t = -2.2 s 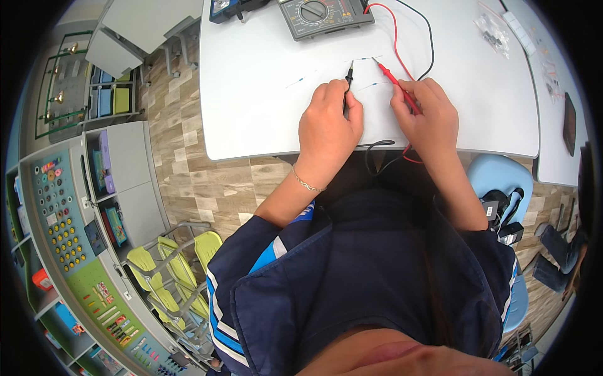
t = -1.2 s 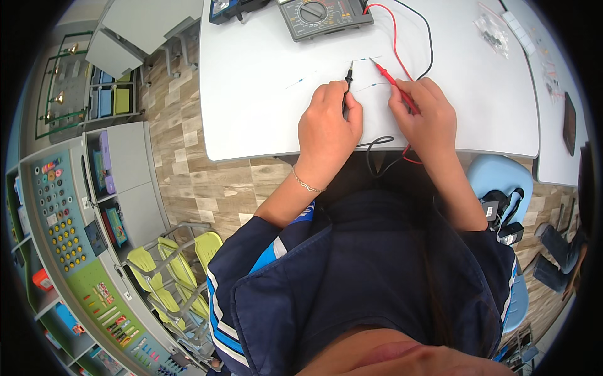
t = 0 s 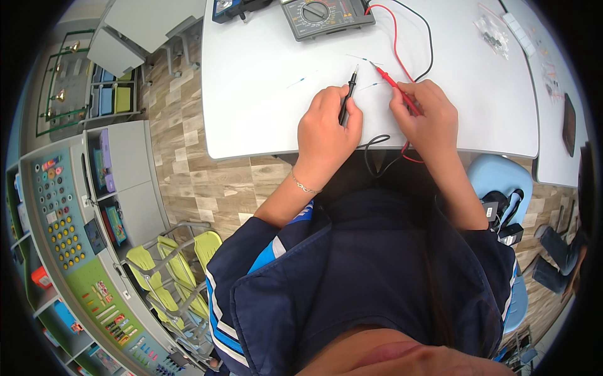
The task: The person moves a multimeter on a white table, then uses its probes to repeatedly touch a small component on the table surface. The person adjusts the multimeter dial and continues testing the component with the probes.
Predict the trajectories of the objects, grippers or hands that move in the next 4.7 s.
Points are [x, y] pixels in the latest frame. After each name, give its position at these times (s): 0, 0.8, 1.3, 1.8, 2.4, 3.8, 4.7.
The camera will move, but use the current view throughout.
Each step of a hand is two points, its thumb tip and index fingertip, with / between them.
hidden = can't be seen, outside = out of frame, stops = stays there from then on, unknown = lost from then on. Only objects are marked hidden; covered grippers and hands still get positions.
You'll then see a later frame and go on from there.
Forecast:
black multimeter probe: [350, 90] [360, 108] [360, 108] [361, 108] hidden [362, 112] [361, 114]
red multimeter probe: [395, 86] [401, 103] stops
left hand: [349, 104]/[344, 92] [359, 121]/[356, 110] stops
right hand: [396, 91]/[402, 88] [405, 112]/[409, 108] stops

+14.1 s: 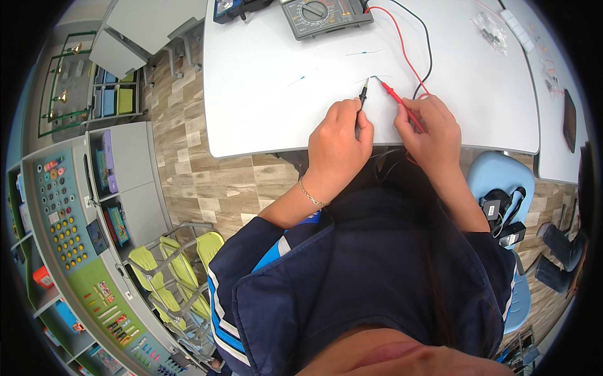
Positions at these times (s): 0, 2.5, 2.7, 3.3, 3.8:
black multimeter probe: [361, 102] hidden hidden [305, 102] [306, 102]
red multimeter probe: [399, 101] [338, 100] [339, 99] [338, 94] [338, 94]
small blue resistor: [373, 76] [358, 71] stops
right hand: [401, 108]/[406, 104] [343, 103]/[346, 99] [343, 103]/[345, 98] stops

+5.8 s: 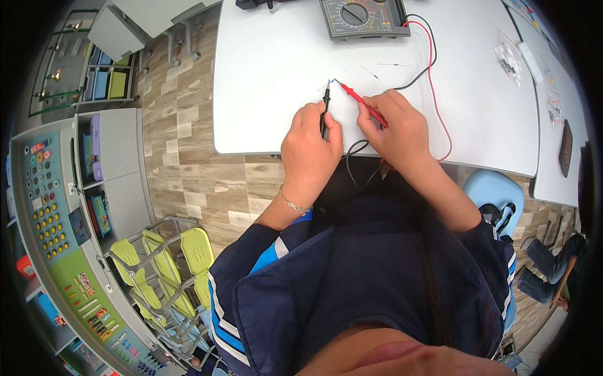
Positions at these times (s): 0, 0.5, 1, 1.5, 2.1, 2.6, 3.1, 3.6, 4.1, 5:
black multimeter probe: [325, 104] [326, 104] [344, 101] [373, 86] [373, 86] [376, 84] stops
red multimeter probe: hidden [362, 100] [385, 91] [412, 90] [411, 91] [418, 94] stops
left hand: [327, 116]/[322, 109] [327, 116]/[322, 108] [344, 112]/[339, 101] [375, 98]/[369, 87] stops

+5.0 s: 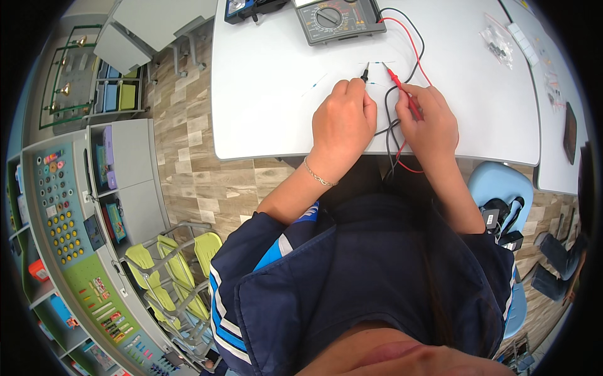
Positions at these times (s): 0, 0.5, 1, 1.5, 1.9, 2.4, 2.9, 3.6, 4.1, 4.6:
black multimeter probe: [364, 81] [364, 81] [363, 81] [362, 83] [351, 104] [356, 106] [363, 97] stops
red multimeter probe: [402, 88] [402, 88] [402, 88] [402, 87] [393, 106] [408, 110] [408, 107] [411, 109] stops
small blue resistor: [372, 84] [372, 84] [372, 84] [372, 84] [372, 84] [380, 84] [382, 80] [384, 80] [387, 78] [387, 84]
left hand: [364, 97]/[360, 88] [364, 97]/[361, 88] [364, 98]/[361, 89] [364, 95]/[361, 83] [349, 116]/[345, 105] [355, 118]/[353, 107] [362, 109]/[360, 98] stops
right hand: [403, 95]/[406, 87] [403, 94]/[406, 88] [402, 93]/[406, 88] [402, 94]/[406, 85] [398, 113]/[399, 106] [412, 116]/[415, 109] [411, 113]/[413, 107] [415, 115]/[417, 109] stops

